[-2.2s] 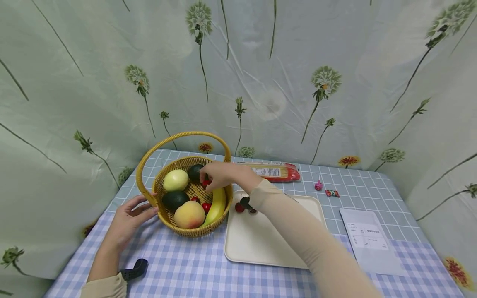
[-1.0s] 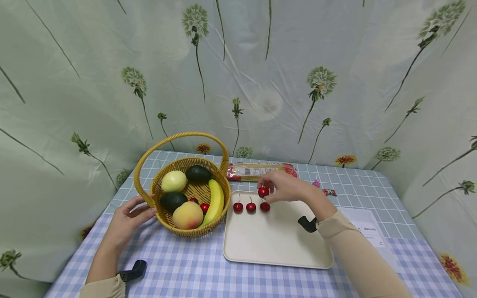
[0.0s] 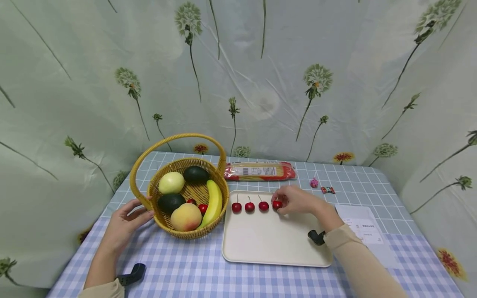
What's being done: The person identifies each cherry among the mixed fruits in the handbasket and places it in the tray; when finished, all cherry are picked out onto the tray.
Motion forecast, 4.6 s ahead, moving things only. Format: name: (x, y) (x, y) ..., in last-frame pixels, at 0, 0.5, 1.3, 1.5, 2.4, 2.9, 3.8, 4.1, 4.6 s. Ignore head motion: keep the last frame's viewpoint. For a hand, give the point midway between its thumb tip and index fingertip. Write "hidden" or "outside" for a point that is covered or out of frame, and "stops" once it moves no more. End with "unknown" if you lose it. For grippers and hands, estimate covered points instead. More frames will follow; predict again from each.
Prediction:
right hand: (274, 209) (274, 209) (275, 206) (272, 198) (223, 191) (194, 196) (185, 204) stops

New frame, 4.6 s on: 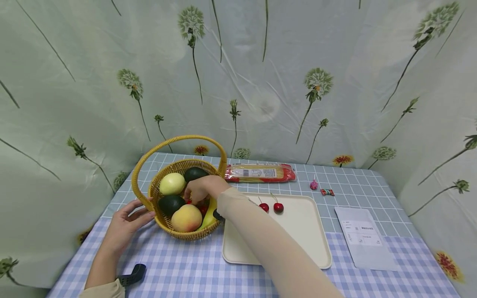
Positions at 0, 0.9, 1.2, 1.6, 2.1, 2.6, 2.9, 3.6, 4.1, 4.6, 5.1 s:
red cherry: (189, 203) (189, 203) (189, 203) (191, 200) (196, 194) (204, 190) (216, 191) (243, 188) (264, 192) (275, 194) (290, 202)
right hand: (186, 205) (187, 206) (188, 205) (190, 205) (192, 198) (199, 195) (211, 194) (238, 192) (258, 195) (271, 198) (287, 205)

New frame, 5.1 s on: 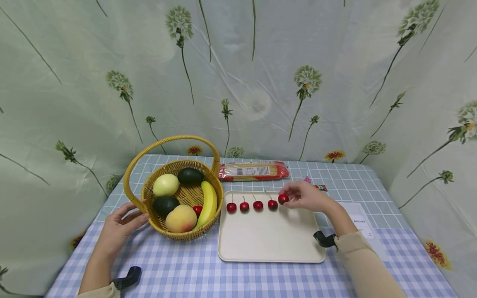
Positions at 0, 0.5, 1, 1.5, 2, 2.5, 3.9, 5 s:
right hand: (280, 202) (283, 206) (285, 208) (286, 207) (276, 198) (249, 197) (193, 202) (192, 213)

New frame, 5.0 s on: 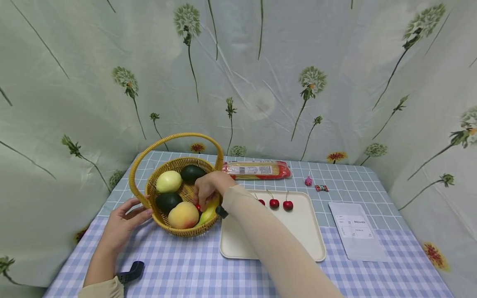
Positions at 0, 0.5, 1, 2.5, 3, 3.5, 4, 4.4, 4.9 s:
red cherry: (199, 207) (197, 206) hidden hidden (193, 196) (197, 197) (206, 197) (226, 194) (271, 189)
right hand: (195, 210) (197, 213) (195, 206) (190, 203) (191, 201) (193, 202) (201, 202) (222, 198) (268, 193)

